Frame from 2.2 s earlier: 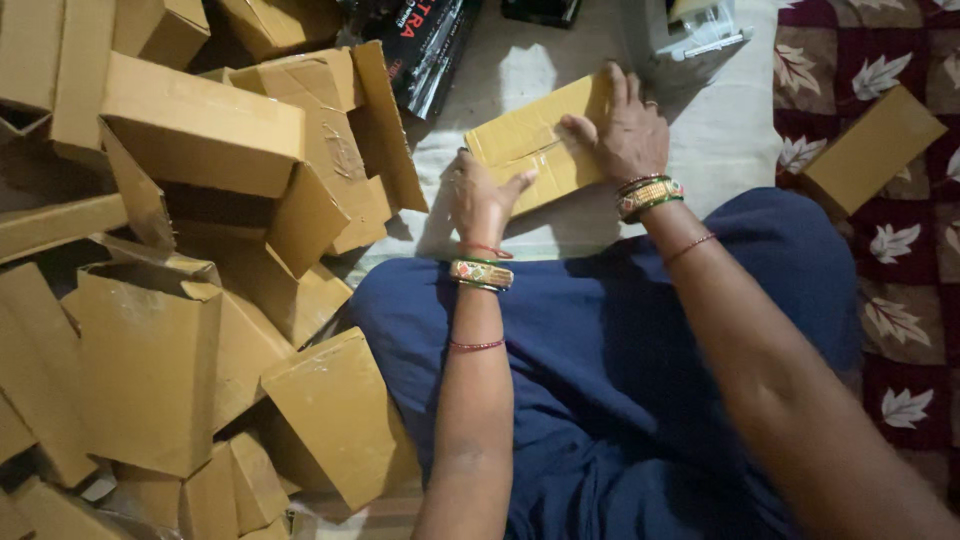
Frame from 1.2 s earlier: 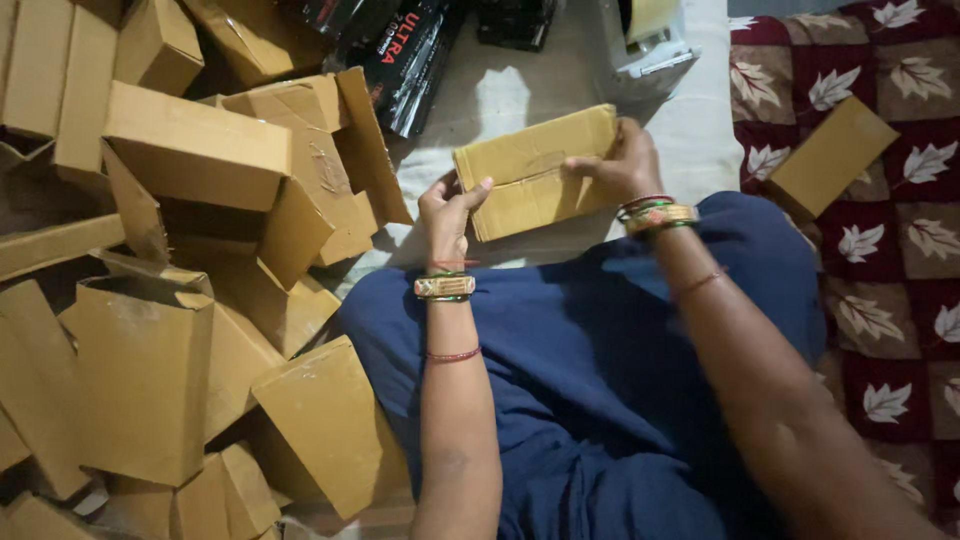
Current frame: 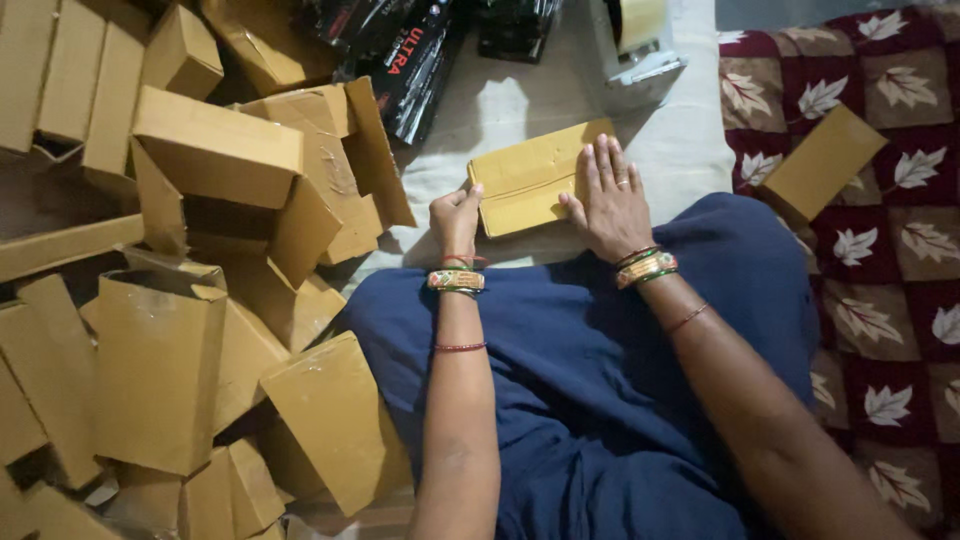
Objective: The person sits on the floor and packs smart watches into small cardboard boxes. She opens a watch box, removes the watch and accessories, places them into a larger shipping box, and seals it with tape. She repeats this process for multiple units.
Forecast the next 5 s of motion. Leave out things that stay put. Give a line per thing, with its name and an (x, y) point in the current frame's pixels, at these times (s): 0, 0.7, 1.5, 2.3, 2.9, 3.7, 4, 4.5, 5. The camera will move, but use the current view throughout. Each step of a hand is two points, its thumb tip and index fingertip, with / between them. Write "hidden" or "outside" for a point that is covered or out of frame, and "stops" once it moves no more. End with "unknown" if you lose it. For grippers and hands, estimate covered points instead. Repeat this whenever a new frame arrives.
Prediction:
taped small cardboard box: (545, 179) (559, 199) (537, 179) (547, 182) (537, 182) (849, 150) (843, 212) stops
left hand: (482, 188)/(483, 195) (445, 185)/(455, 176) (498, 193)/(480, 192) (492, 201)/(480, 187) (481, 197)/(471, 190) (485, 184)/(487, 177) (488, 181)/(486, 173) (453, 163)/(453, 153) (450, 150)/(452, 142)
right hand: (570, 194)/(598, 146) (643, 198)/(621, 160) (565, 211)/(586, 163) (543, 213)/(559, 167) (588, 183)/(609, 141) (812, 136)/(847, 113) (799, 131)/(832, 112) (648, 69)/(659, 52) outside

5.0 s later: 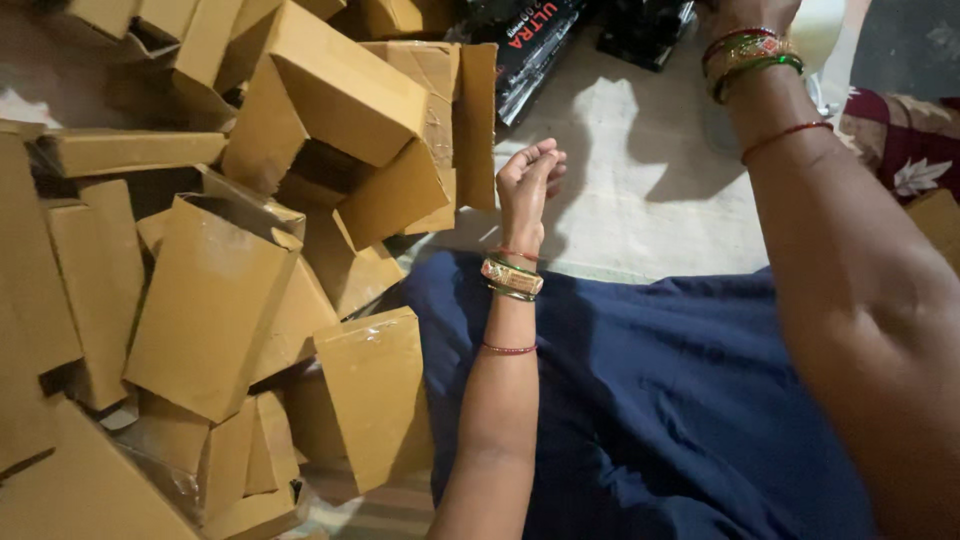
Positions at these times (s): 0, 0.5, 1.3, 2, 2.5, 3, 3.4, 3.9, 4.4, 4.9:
black smart watch box lid: hidden (698, 194) (804, 244) (796, 250) (825, 256) (808, 231) (898, 250) stops
white watch box tray: hidden (663, 187) (660, 210) (653, 215) (614, 225) (563, 167) (622, 208) (595, 193) (607, 208) (609, 208)
white folded paper leaflet: hidden hidden hidden hidden hidden (573, 136) (656, 186) (715, 189) (709, 220) (709, 220)
white charging cable: hidden hidden hidden hidden hidden (565, 188) (625, 244) (598, 231) (624, 242) (641, 238)
black watch strap with buckle: hidden hidden hidden hidden hidden (609, 193) (612, 191) (616, 188) (633, 197) (634, 195)
smart watch body: hidden hidden hidden hidden (604, 175) (516, 137) (595, 159) (558, 151) (581, 162) (585, 161)
left hand: (553, 156)/(554, 147) (625, 184)/(615, 176) (644, 219)/(645, 198) (644, 226)/(646, 204) (595, 202)/(606, 194) (529, 176)/(535, 157) (587, 193)/(602, 184) (559, 185)/(572, 174) (577, 194)/(588, 188) (584, 198)/(592, 191)
right hand: outside (698, 239)/(709, 202) (675, 258)/(679, 204) (667, 265)/(675, 207) (679, 258)/(687, 204) (671, 269)/(712, 206) (673, 242)/(697, 212) (738, 215)/(749, 213) (651, 262)/(666, 256) (658, 254)/(659, 253)

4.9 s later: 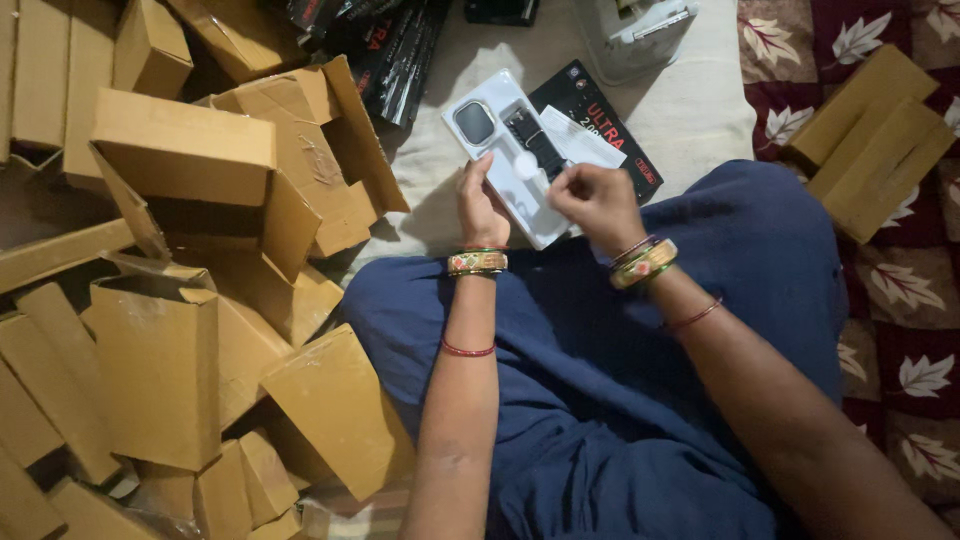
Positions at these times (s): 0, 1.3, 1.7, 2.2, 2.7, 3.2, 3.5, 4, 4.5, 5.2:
white watch box tray: (513, 159) (554, 181) (559, 185) (553, 180) (552, 173) (533, 166) (542, 168) stops
white charging cable: (537, 180) (546, 221) (553, 224) (558, 213) (560, 204) (545, 198) (552, 199) stops
black watch strap with buckle: (533, 139) (577, 176) (579, 187) (574, 170) (569, 148) (642, 112) (618, 148) (581, 149) (630, 105) (614, 148)
black ribbed watch strap: hidden hidden hidden hidden (569, 151) (641, 106) (598, 144) (560, 165) stops
smart watch body: (474, 121) (528, 127) (535, 130) (525, 130) (513, 128) (489, 125) (498, 125) (499, 125) (492, 127) (505, 123)
left hand: (485, 157)/(493, 148) (521, 164)/(536, 161) (527, 166)/(541, 166) (523, 166)/(534, 160) (518, 162)/(527, 158) (496, 157)/(507, 151) (506, 159)/(518, 151) (504, 159)/(516, 152) (498, 158)/(515, 147) (507, 159)/(524, 149)
right hand: (556, 191)/(560, 189) (592, 195)/(577, 128) (578, 206)/(589, 153) (579, 208)/(576, 146) (588, 169)/(593, 158) (651, 114)/(647, 114) (601, 143)/(613, 141) (588, 154)/(600, 155) (660, 114)/(658, 118) (620, 133)/(617, 116)

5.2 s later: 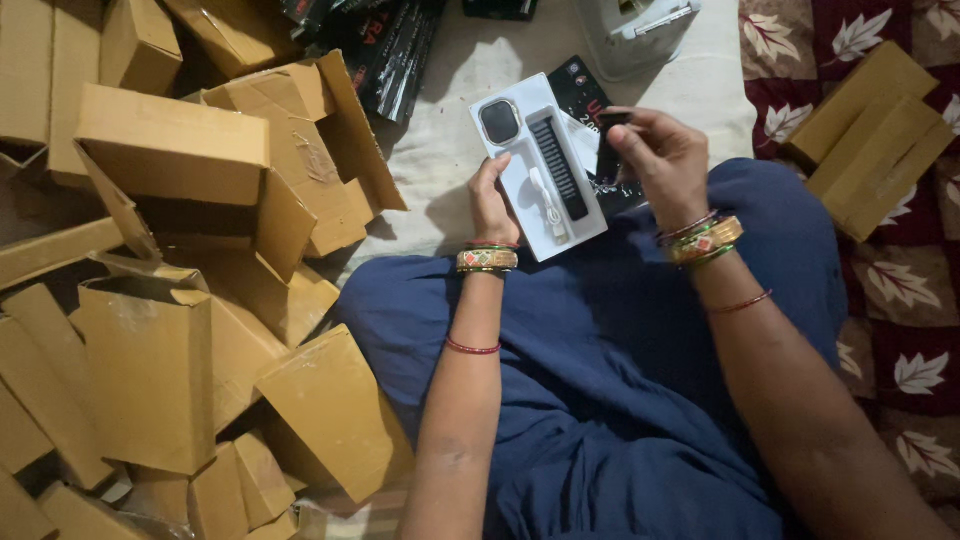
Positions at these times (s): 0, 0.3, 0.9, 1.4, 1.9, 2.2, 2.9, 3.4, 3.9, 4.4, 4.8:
white watch box tray: (538, 166) (545, 169) (553, 173) (562, 187) (563, 185) (558, 183) (536, 176) (542, 177) (561, 193) (558, 187) (524, 168)
white charging cable: (547, 204) (553, 207) (560, 211) (561, 229) (562, 225) (554, 224) (538, 213) (542, 215) (551, 232) (552, 227) (525, 206)
black watch strap with buckle: (609, 147) (572, 174) (572, 175) (584, 213) (585, 212) (578, 195) (558, 184) (563, 187) (583, 209) (580, 204) (545, 177)
smart watch body: (499, 121) (508, 121) (521, 123) (539, 131) (534, 129) (568, 93) (642, 134) (627, 127) (555, 126) (539, 128) (489, 115)
left hand: (502, 158)/(518, 148) (508, 159)/(525, 149) (520, 162)/(532, 157) (536, 172)/(550, 162) (530, 169)/(543, 176) (530, 172)/(544, 169) (511, 169)/(523, 159) (517, 170)/(529, 161) (535, 178)/(552, 172) (532, 176)/(549, 164) (492, 162)/(499, 163)
right hand: (615, 132)/(612, 115) (581, 162)/(585, 135) (561, 151)/(564, 128) (537, 158)/(532, 107) (549, 134)/(531, 99) (587, 93)/(579, 62) (696, 82)/(607, 76) (626, 126)/(616, 93) (548, 136)/(552, 106) (554, 121)/(557, 107) (588, 117)/(595, 109)

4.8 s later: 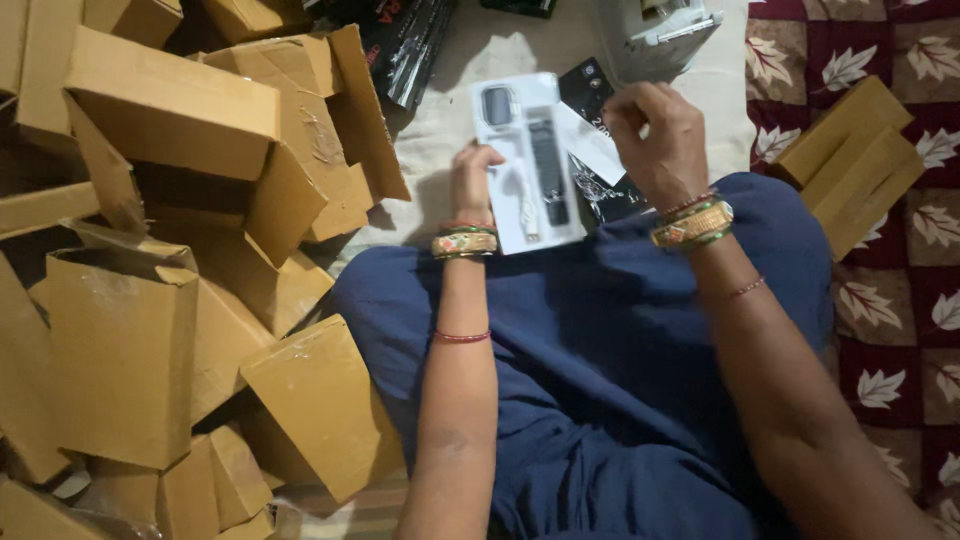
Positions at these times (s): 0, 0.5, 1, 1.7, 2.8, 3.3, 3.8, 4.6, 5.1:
black smart watch box lid: (600, 143) (600, 143) (600, 143) (600, 143) (577, 80) (532, 139) (527, 147) (538, 127) (536, 140)
white watch box tray: (528, 164) (499, 152) (525, 154) (517, 155) (517, 152) (523, 148) (517, 154) hidden hidden
white folded paper leaflet: (588, 143) (591, 131) (554, 127) (520, 150) (509, 153) hidden hidden hidden hidden
white charging cable: (526, 202) (509, 188) (538, 193) hidden hidden hidden hidden hidden hidden
black watch strap with buckle: (549, 174) (524, 155) (562, 193) (540, 141) (544, 151) hidden hidden hidden hidden
smart watch body: (497, 105) (459, 105) (485, 107) (483, 103) (468, 109) hidden hidden hidden hidden
left hand: (496, 155)/(502, 156) (469, 151)/(475, 142) (470, 122)/(494, 113) (469, 124)/(499, 117) (453, 129)/(485, 116) (470, 131)/(508, 117) (465, 128)/(523, 116) (497, 146)/(505, 143) (511, 148)/(517, 146)
right hand: (607, 116)/(614, 108) (606, 168)/(623, 127) (564, 167)/(583, 130) (528, 211)/(523, 184) (585, 163)/(591, 109) (535, 228)/(560, 140) (540, 214)/(557, 149) (577, 166)/(584, 150) (491, 227)/(488, 211)

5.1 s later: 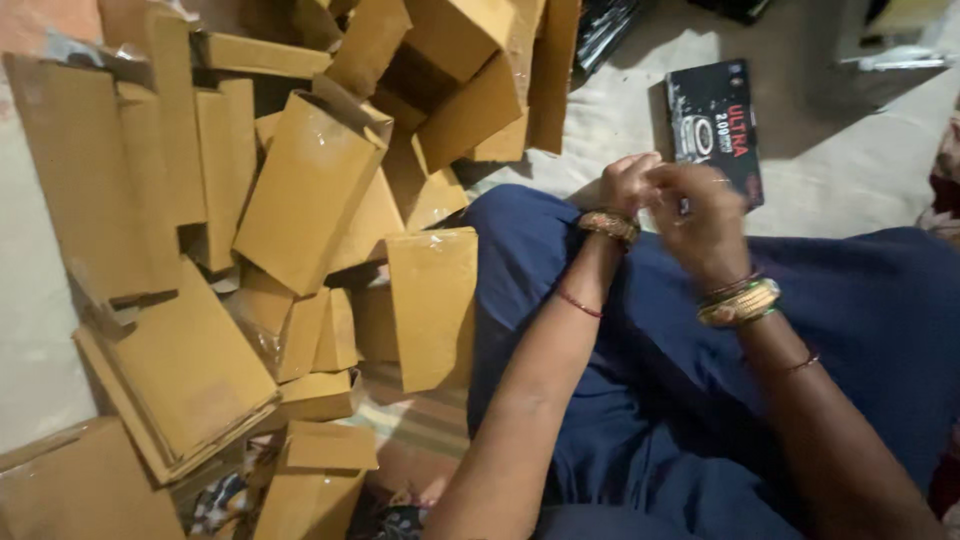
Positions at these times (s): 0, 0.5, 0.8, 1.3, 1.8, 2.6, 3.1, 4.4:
black smart watch box lid: (714, 137) (714, 137) (714, 137) (714, 137) (718, 151) (855, 156) (930, 137) outside
open-ended small cardboard box: (432, 307) (425, 315) (509, 222) (704, 151) (656, 144) (686, 179) (732, 147) (785, 143)
left hand: (651, 157)/(655, 158) (652, 160)/(656, 161) (641, 156)/(655, 155) (585, 139)/(603, 114) (647, 162)/(634, 111) (652, 170)/(655, 169) (751, 125)/(738, 101) (726, 191)/(858, 78)
right hand: (642, 198)/(645, 182) (422, 298)/(411, 235) (592, 234)/(586, 168) (801, 186)/(766, 179) (677, 205)/(750, 181) (876, 154)/(891, 145) outside outside

